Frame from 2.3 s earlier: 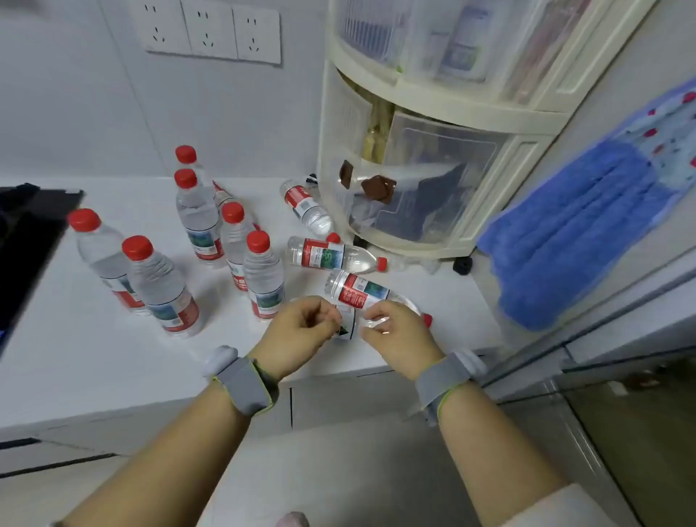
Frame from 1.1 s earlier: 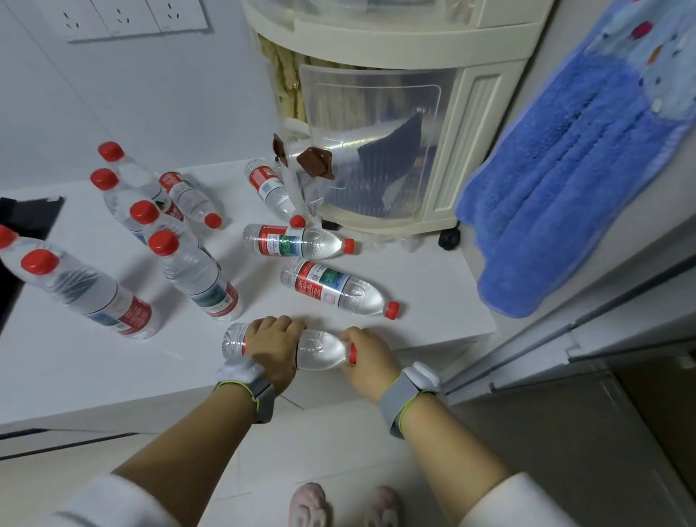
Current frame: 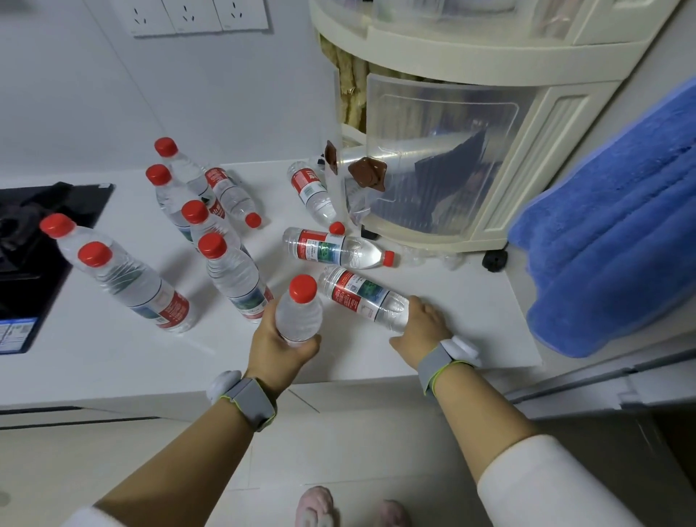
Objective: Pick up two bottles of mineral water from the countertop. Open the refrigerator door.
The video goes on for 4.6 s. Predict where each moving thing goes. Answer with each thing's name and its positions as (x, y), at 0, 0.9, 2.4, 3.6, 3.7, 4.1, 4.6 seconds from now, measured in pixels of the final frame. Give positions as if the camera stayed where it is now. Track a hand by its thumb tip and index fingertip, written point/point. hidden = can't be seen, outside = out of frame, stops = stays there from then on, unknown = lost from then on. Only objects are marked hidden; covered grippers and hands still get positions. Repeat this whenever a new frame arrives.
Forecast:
red-capped mineral water bottle: (298, 319) (276, 331) hidden hidden hidden hidden outside
red-capped mineral water bottle: (370, 300) (296, 250) (518, 441) hidden hidden hidden outside
refrigerator door: (652, 387) (652, 387) (652, 387) outside outside outside outside
left hand: (320, 340)/(299, 302) (304, 347)/(278, 312) unknown
right hand: (394, 335)/(409, 306) (300, 231)/(311, 225) (490, 297)/(489, 318) (672, 408)/outside (663, 408)/(690, 415) unknown

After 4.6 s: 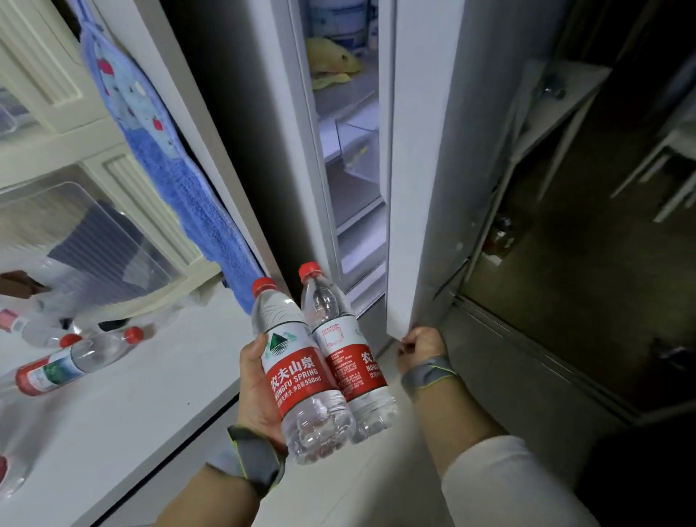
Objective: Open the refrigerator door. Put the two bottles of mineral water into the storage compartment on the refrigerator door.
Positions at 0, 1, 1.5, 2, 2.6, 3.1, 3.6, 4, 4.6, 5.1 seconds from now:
red-capped mineral water bottle: (297, 373) (531, 97) outside outside outside outside outside outside outside outside
red-capped mineral water bottle: (347, 352) (568, 131) outside outside outside outside outside outside outside outside
refrigerator door: (462, 152) outside outside outside outside stops
left hand: (282, 330)/(317, 334) (472, 53)/(556, 52) outside outside outside outside outside outside outside (597, 15)/outside
right hand: (402, 340)/(414, 342) (662, 164)/(651, 155) outside outside outside (593, 7)/outside (554, 32)/(583, 6) (553, 30)/(564, 46) outside (634, 1)/outside

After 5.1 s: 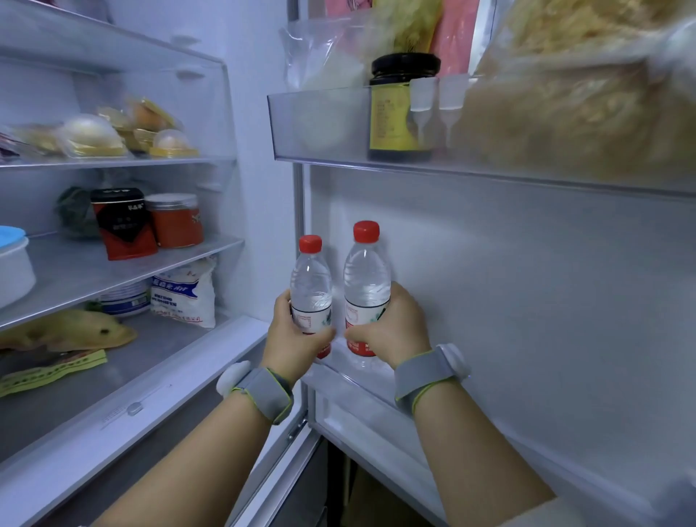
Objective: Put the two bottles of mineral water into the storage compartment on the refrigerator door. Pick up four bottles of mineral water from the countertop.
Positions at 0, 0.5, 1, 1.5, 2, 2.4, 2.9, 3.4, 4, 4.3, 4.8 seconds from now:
red-capped mineral water bottle: (368, 299) (355, 306) (353, 306) (349, 300) (350, 299) (355, 297) (340, 334) hidden hidden hidden hidden
red-capped mineral water bottle: (311, 297) (311, 296) (311, 297) (309, 297) (310, 295) (313, 297) (296, 328) hidden hidden hidden hidden
left hand: (331, 331)/(307, 295) (337, 337)/(308, 303) (333, 348)/(307, 324) (331, 346)/(305, 322) (331, 345)/(307, 321) (331, 343)/(297, 314) outside unknown
right hand: (350, 332)/(366, 304) (333, 343)/(355, 312) (339, 364)/(360, 347) (349, 345)/(359, 349) (355, 346)/(359, 346) (357, 333)/(361, 344) outside unknown

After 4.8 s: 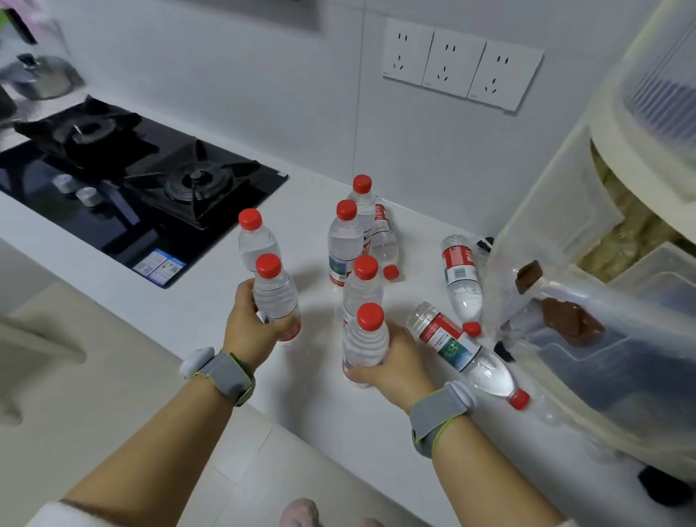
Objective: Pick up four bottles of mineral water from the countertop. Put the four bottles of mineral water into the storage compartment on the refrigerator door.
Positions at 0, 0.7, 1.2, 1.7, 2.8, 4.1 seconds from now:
red-capped mineral water bottle: (276, 301) (319, 324) (328, 322) (331, 312) (406, 357) hidden
red-capped mineral water bottle: (365, 347) (364, 342) (366, 346) (373, 327) (467, 376) hidden
red-capped mineral water bottle: (362, 293) (362, 293) (365, 292) (365, 268) (438, 296) hidden
left hand: (298, 312)/(272, 280) (341, 352)/(330, 303) (348, 359)/(352, 293) (362, 335)/(362, 306) (409, 319)/(450, 346) unknown
right hand: (352, 368)/(366, 345) (356, 374)/(370, 313) (349, 376)/(370, 296) (353, 355)/(372, 301) (469, 299)/(461, 310) unknown

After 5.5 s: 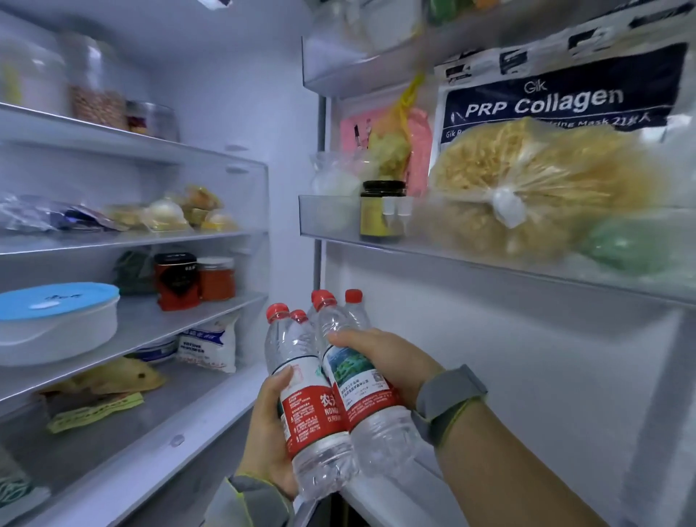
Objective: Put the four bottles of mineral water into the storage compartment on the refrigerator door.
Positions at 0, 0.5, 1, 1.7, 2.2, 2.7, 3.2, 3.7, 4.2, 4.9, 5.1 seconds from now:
red-capped mineral water bottle: (308, 404) (327, 383) (317, 391) (319, 398) (309, 399) (305, 402) (308, 405) (309, 407) (326, 388) (339, 390) (344, 390)
red-capped mineral water bottle: (361, 382) (410, 316) (405, 334) (387, 350) (367, 353) (361, 352) (361, 352) (378, 350) stops
red-capped mineral water bottle: (307, 337) (359, 362) (353, 370) (356, 376) (346, 379) (342, 381) (347, 382) (350, 383) (351, 347) (403, 320) (396, 329)
left hand: (315, 368)/(349, 367) (312, 348)/(352, 352) (305, 356)/(340, 360) (321, 360)/(336, 366) (301, 366)/(326, 370) (294, 367)/(325, 373) (309, 368)/(326, 372) (309, 381)/(334, 374) (319, 372)/(343, 360) (336, 363)/(350, 354) (340, 364)/(357, 358)
right hand: (328, 336)/(332, 346) (354, 306)/(371, 285) (365, 343)/(387, 319) (351, 398)/(354, 379) (353, 393)/(353, 384) (361, 409)/(370, 411) (358, 414)/(374, 416) (342, 367)/(351, 391) (341, 386)/(350, 350) (388, 359)/(409, 341) (381, 371)/(405, 353)

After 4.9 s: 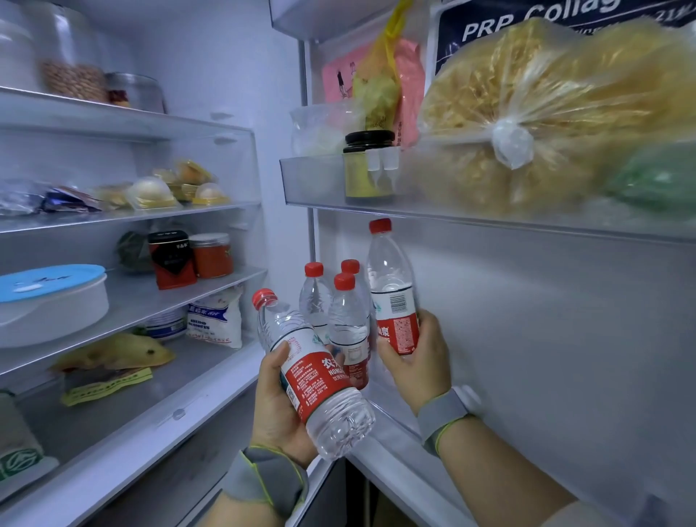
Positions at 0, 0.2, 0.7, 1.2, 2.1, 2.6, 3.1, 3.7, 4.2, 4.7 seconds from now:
red-capped mineral water bottle: (311, 374) (314, 374) (314, 381) (320, 385) (323, 387) (322, 389) (313, 390) (375, 319) (387, 342) (381, 354)
red-capped mineral water bottle: (393, 296) (388, 305) (377, 332) (379, 338) (378, 335) (378, 335) (383, 327) stops
left hand: (299, 346)/(330, 334) (305, 347)/(334, 339) (307, 354)/(337, 347) (310, 353)/(341, 352) (315, 356)/(342, 359) (318, 368)/(341, 355) (320, 360)/(343, 356) (315, 347)/(349, 341) (344, 361)/(380, 352) (348, 356)/(384, 352)
right hand: (376, 339)/(403, 318) (373, 350)/(400, 330) (362, 381)/(391, 355) (359, 383)/(388, 376) (373, 381)/(372, 408) (368, 378)/(376, 398) (329, 356)/(332, 373) (354, 359)/(376, 314) (366, 386)/(389, 347) (358, 402)/(384, 361)

